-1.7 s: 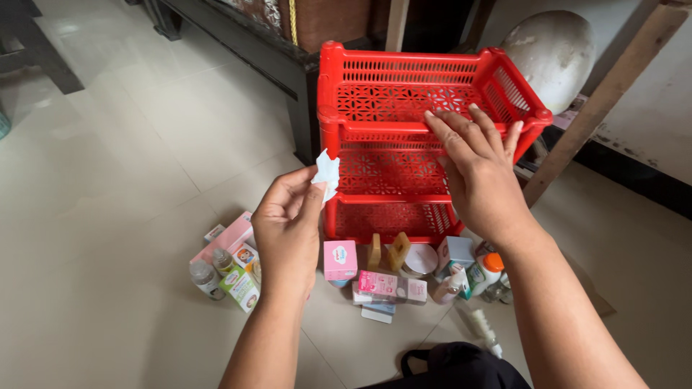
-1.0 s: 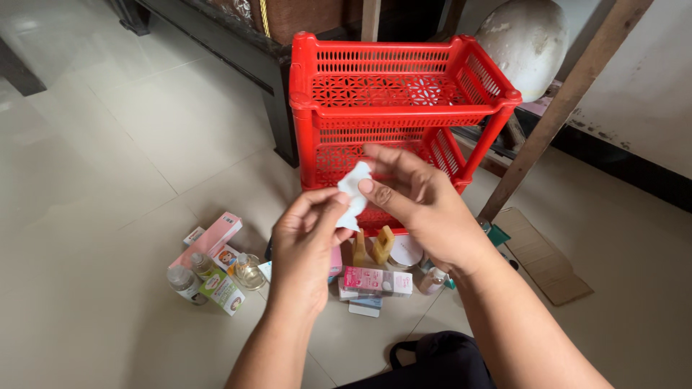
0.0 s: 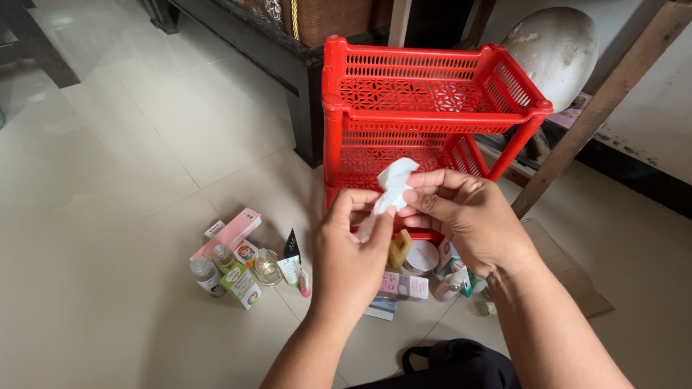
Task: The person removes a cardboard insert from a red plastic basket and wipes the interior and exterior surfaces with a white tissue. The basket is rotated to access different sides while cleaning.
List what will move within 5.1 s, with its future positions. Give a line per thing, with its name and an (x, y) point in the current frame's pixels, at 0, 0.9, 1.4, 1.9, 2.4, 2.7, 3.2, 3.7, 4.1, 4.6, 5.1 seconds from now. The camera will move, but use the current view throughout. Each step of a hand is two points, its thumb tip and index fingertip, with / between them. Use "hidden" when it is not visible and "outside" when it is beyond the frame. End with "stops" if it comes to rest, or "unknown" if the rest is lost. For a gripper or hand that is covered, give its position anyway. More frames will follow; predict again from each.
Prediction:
white tissue: (393, 189) (400, 206) (425, 207) (407, 238) (397, 230) (380, 229) (380, 213) (366, 209) (378, 216) (374, 223) (382, 220)
left hand: (390, 212)/(381, 202) (380, 197)/(371, 193) (389, 217)/(384, 212) (406, 241)/(404, 226) (387, 227)/(389, 218) (358, 214)/(366, 201) (356, 202)/(366, 189) (341, 194)/(350, 178) (351, 208)/(361, 179) (331, 190)/(353, 178) (371, 212)/(360, 175)
right hand: (418, 194)/(410, 185) (416, 190)/(404, 191) (447, 170)/(435, 175) (427, 201)/(418, 197) (415, 199)/(409, 198) (413, 237)/(397, 226) (411, 222)/(403, 197) (423, 199)/(417, 194) (410, 200)/(421, 198) (396, 216)/(408, 217) (414, 199)/(405, 193)

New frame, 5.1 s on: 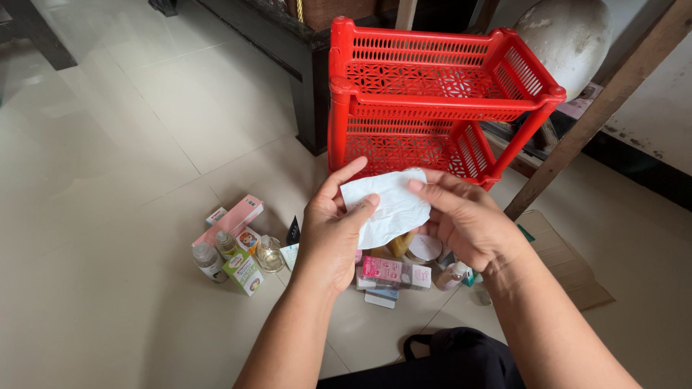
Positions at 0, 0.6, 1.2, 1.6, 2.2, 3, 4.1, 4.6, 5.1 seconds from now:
white tissue: (387, 207) (393, 205) (398, 193) (383, 214) (461, 172) (365, 176) (474, 175) (422, 175) (342, 198)
left hand: (377, 198)/(365, 160) (360, 203)/(373, 195) (381, 197)/(382, 184) (377, 204)/(369, 187) (307, 173)/(309, 168) (290, 169)/(301, 163) (290, 169)/(299, 164) (282, 168)/(291, 162) (267, 170)/(279, 162)
right hand: (420, 186)/(411, 180) (427, 191)/(410, 192) (395, 205)/(396, 197) (392, 213)/(394, 210) (449, 194)/(441, 175) (386, 217)/(367, 183) (468, 208)/(470, 177) (411, 213)/(420, 182) (369, 234)/(355, 204)

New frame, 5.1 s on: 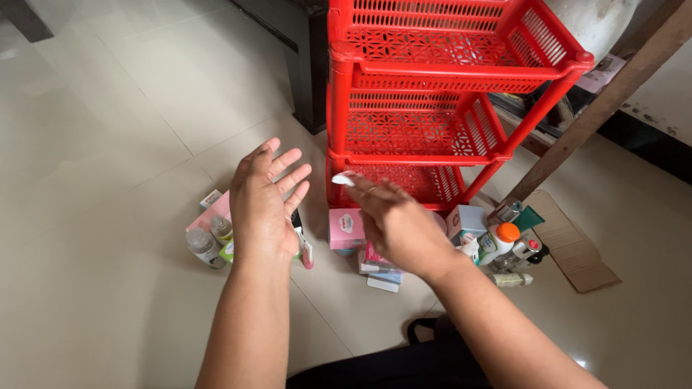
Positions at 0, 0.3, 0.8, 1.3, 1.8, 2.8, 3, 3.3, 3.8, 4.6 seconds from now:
white tissue: (343, 179) (471, 133) (414, 152) (354, 178) (368, 184) (406, 161) (392, 162) (420, 155) (421, 174) (572, 108)
red plastic tiered basket rack: (437, 93) (437, 93) (437, 93) (437, 93) (437, 93) (437, 93) (437, 93) (437, 93) (441, 98) (454, 92)
left hand: (262, 149)/(275, 141) (254, 147)/(268, 139) (247, 143)/(263, 135) (268, 147)/(272, 141) (356, 182)/(345, 159) (314, 161)/(310, 150) (315, 159)/(311, 148) (311, 154)/(307, 143) (352, 155)/(337, 68) (356, 168)/(362, 84)
right hand: (372, 218)/(357, 185) (464, 165)/(464, 142) (409, 189)/(412, 157) (371, 207)/(360, 178) (384, 186)/(376, 167) (417, 175)/(407, 155) (404, 174)/(397, 156) (432, 164)/(422, 145) (427, 180)/(416, 166) (587, 112)/(589, 82)

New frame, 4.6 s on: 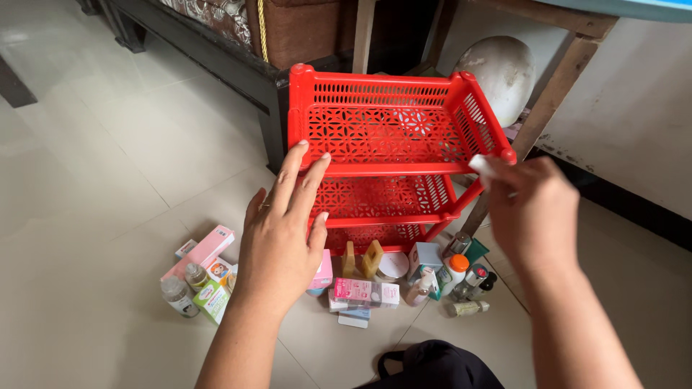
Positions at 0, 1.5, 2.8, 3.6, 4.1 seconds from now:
white tissue: (482, 165) (374, 181) (539, 159) (506, 177) (519, 178)
left hand: (319, 220)/(320, 155) (314, 207)/(320, 172) (315, 216)/(320, 172) (324, 219)/(325, 172) (324, 217)/(325, 169)
right hand: (493, 169)/(491, 147) (392, 204)/(375, 173) (536, 183)/(531, 157) (501, 200)/(496, 174) (512, 189)/(511, 175)

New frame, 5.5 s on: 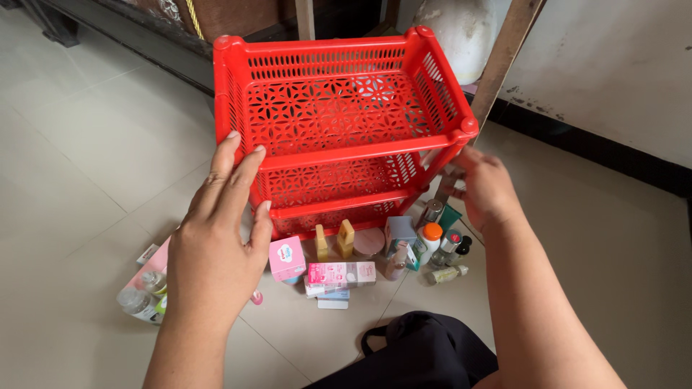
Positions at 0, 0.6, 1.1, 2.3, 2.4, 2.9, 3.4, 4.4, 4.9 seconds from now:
white tissue: hidden (464, 157) (441, 175) (464, 151) (459, 161) (437, 184) (434, 185) (423, 187) (351, 197)
left hand: (267, 207)/(258, 153) (265, 209)/(258, 150) (266, 211)/(258, 153) (269, 213)/(260, 154) (269, 213)/(260, 152) (269, 212)/(261, 151) (269, 212)/(262, 152) (259, 212)/(263, 148) (239, 216)/(259, 146)
right hand: (456, 146)/(441, 152) (470, 154)/(468, 141) (447, 170)/(447, 160) (457, 153)/(451, 146) (450, 162)/(445, 155) (438, 184)/(436, 179) (432, 191)/(433, 189) (421, 191)/(425, 188) (358, 207)/(358, 197)

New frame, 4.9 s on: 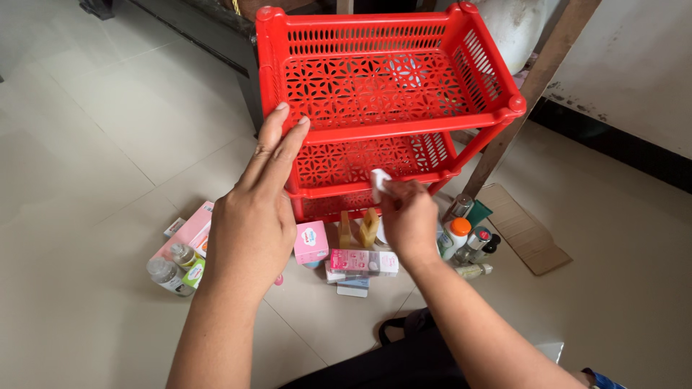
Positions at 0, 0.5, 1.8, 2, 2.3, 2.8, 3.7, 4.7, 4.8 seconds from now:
white tissue: (379, 184) (314, 192) (241, 152) (253, 106) (263, 110) (277, 115) (281, 171) (285, 175) (286, 177)
left hand: (274, 192)/(301, 122) (320, 205)/(310, 186) (241, 150)/(238, 145) (249, 115)/(249, 100) (283, 123)/(284, 120) (276, 132)/(279, 129) (276, 188)/(281, 183) stops
right hand: (386, 194)/(386, 184) (329, 203)/(324, 194) (400, 155)/(400, 126) (404, 155)/(404, 130) (407, 155)/(403, 132) (404, 153)/(398, 129) (405, 156)/(399, 134) (412, 140)/(403, 110) (412, 134)/(405, 102)

